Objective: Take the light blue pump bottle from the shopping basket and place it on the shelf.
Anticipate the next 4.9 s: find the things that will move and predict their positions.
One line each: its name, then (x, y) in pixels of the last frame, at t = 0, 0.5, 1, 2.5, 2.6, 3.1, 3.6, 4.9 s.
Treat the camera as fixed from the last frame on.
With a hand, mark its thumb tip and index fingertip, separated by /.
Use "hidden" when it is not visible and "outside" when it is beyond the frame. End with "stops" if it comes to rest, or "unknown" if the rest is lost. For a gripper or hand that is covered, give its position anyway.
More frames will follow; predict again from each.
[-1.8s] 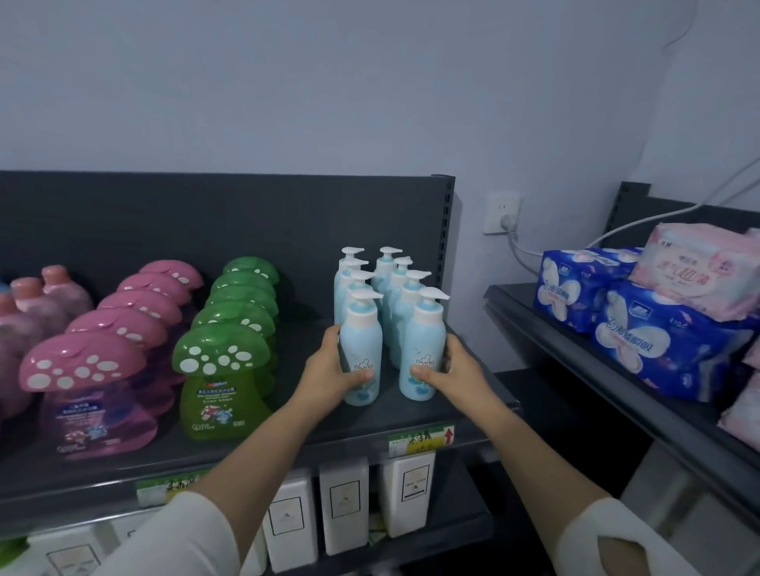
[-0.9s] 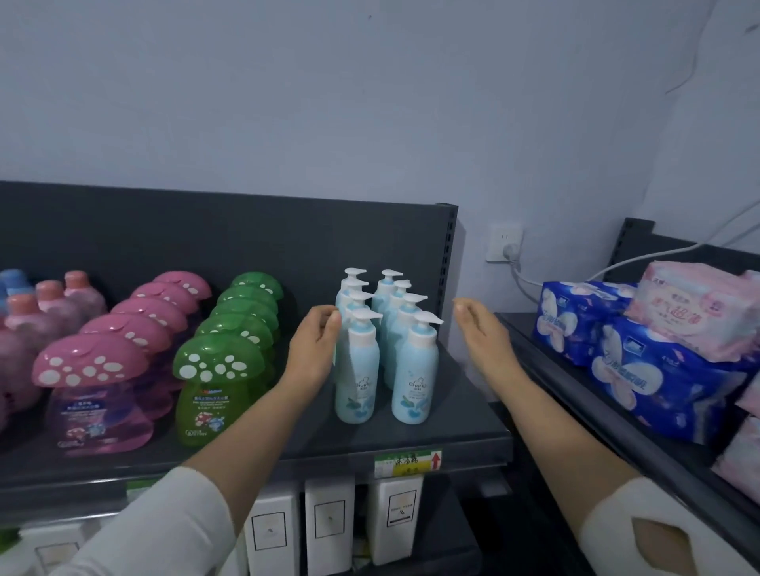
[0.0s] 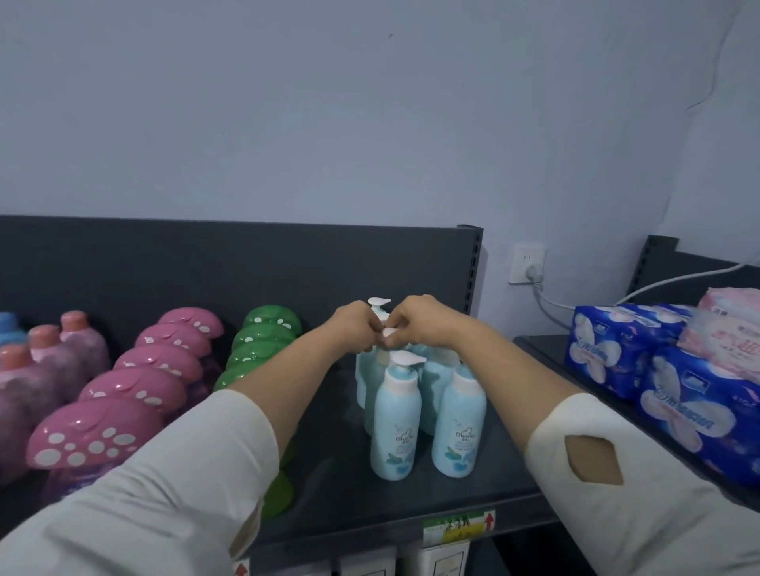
left hand: (378, 336)/(380, 341) (370, 313)/(373, 303) (387, 323)/(385, 312) (215, 350)/(218, 345) (200, 364)/(208, 356) (216, 433)/(220, 410) (211, 377)/(217, 359) (221, 389)/(232, 372)
right hand: (385, 343)/(391, 340) (439, 317)/(439, 313) (423, 320)/(429, 318) (268, 345)/(273, 332) (244, 363)/(254, 349) (223, 433)/(250, 380) (234, 369)/(251, 350) (242, 387)/(253, 360)

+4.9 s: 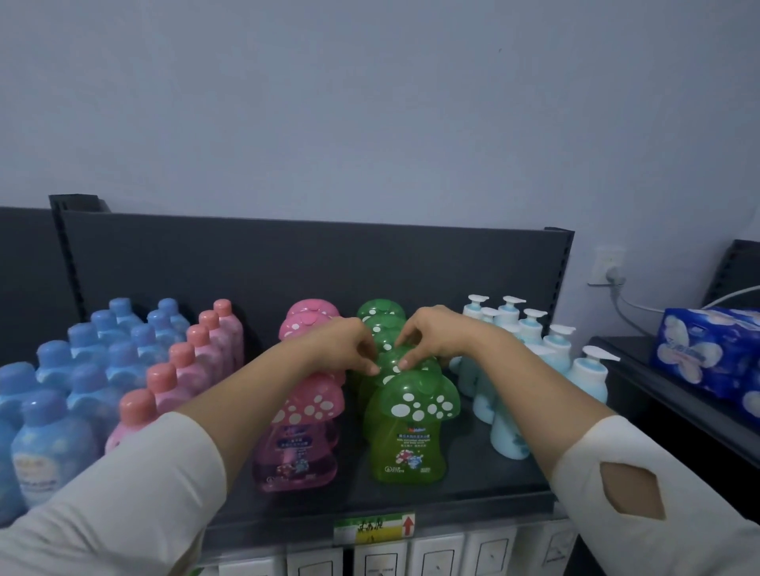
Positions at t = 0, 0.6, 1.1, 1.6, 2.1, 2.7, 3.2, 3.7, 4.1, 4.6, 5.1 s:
left hand: (374, 370)/(374, 355) (392, 367)/(390, 341) (378, 386)/(378, 357) (304, 343)/(309, 324) (293, 355)/(301, 351) (284, 334)/(281, 324) (288, 322)/(277, 334) (295, 322)/(294, 326) (300, 318)/(294, 319) (320, 301)/(319, 297) (323, 302)/(322, 297)
right hand: (394, 368)/(392, 346) (401, 385)/(406, 371) (388, 397)/(385, 361) (333, 369)/(333, 339) (306, 407)/(312, 378) (316, 339)/(317, 322) (319, 324)/(321, 316) (324, 335)/(326, 313) (335, 316)/(338, 300) (370, 311)/(379, 294) (369, 310)/(376, 295)

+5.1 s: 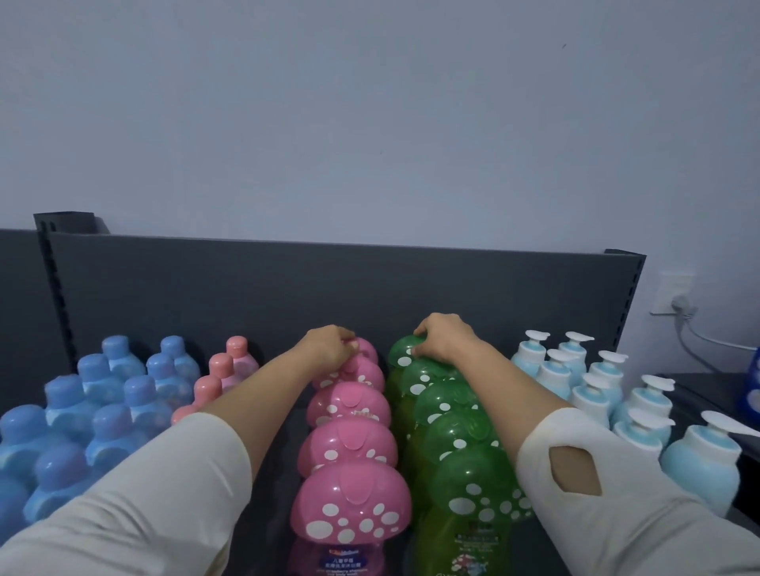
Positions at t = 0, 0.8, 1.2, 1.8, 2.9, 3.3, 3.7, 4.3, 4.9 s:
left hand: (355, 341)/(352, 331) (194, 379)/(201, 380) outside/(18, 439) outside/(5, 381) (119, 335)/(140, 332) (117, 338)/(138, 332) (117, 339)/(138, 327) (35, 373)/(55, 365) outside
right hand: (410, 350)/(415, 330) (276, 377)/(277, 343) (177, 469)/(184, 434) (122, 388)/(132, 364) (183, 347)/(187, 342) (171, 348)/(182, 334) (165, 336)/(181, 322) (64, 390)/(82, 375) outside

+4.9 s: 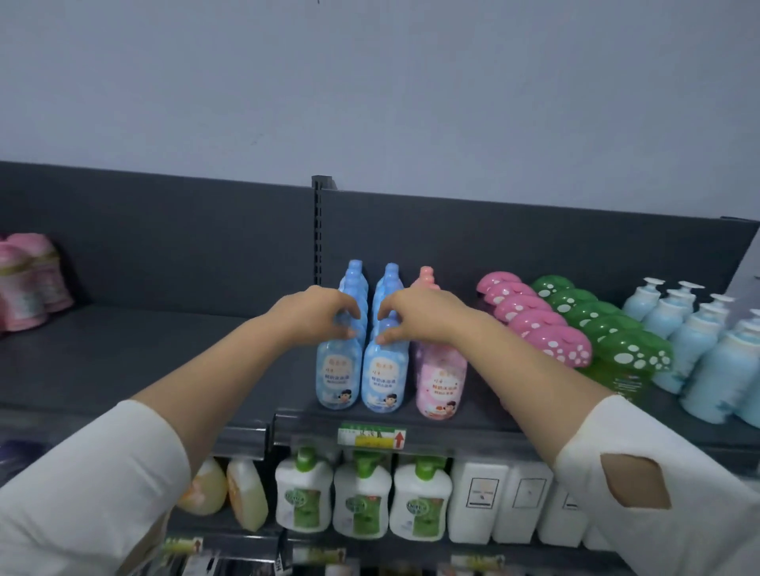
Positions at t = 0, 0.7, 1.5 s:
left hand: (353, 328)/(360, 317) (347, 329)/(357, 320) (400, 329)/(404, 310)
right hand: (376, 336)/(380, 320) (393, 337)/(388, 324) (452, 344)/(446, 333)

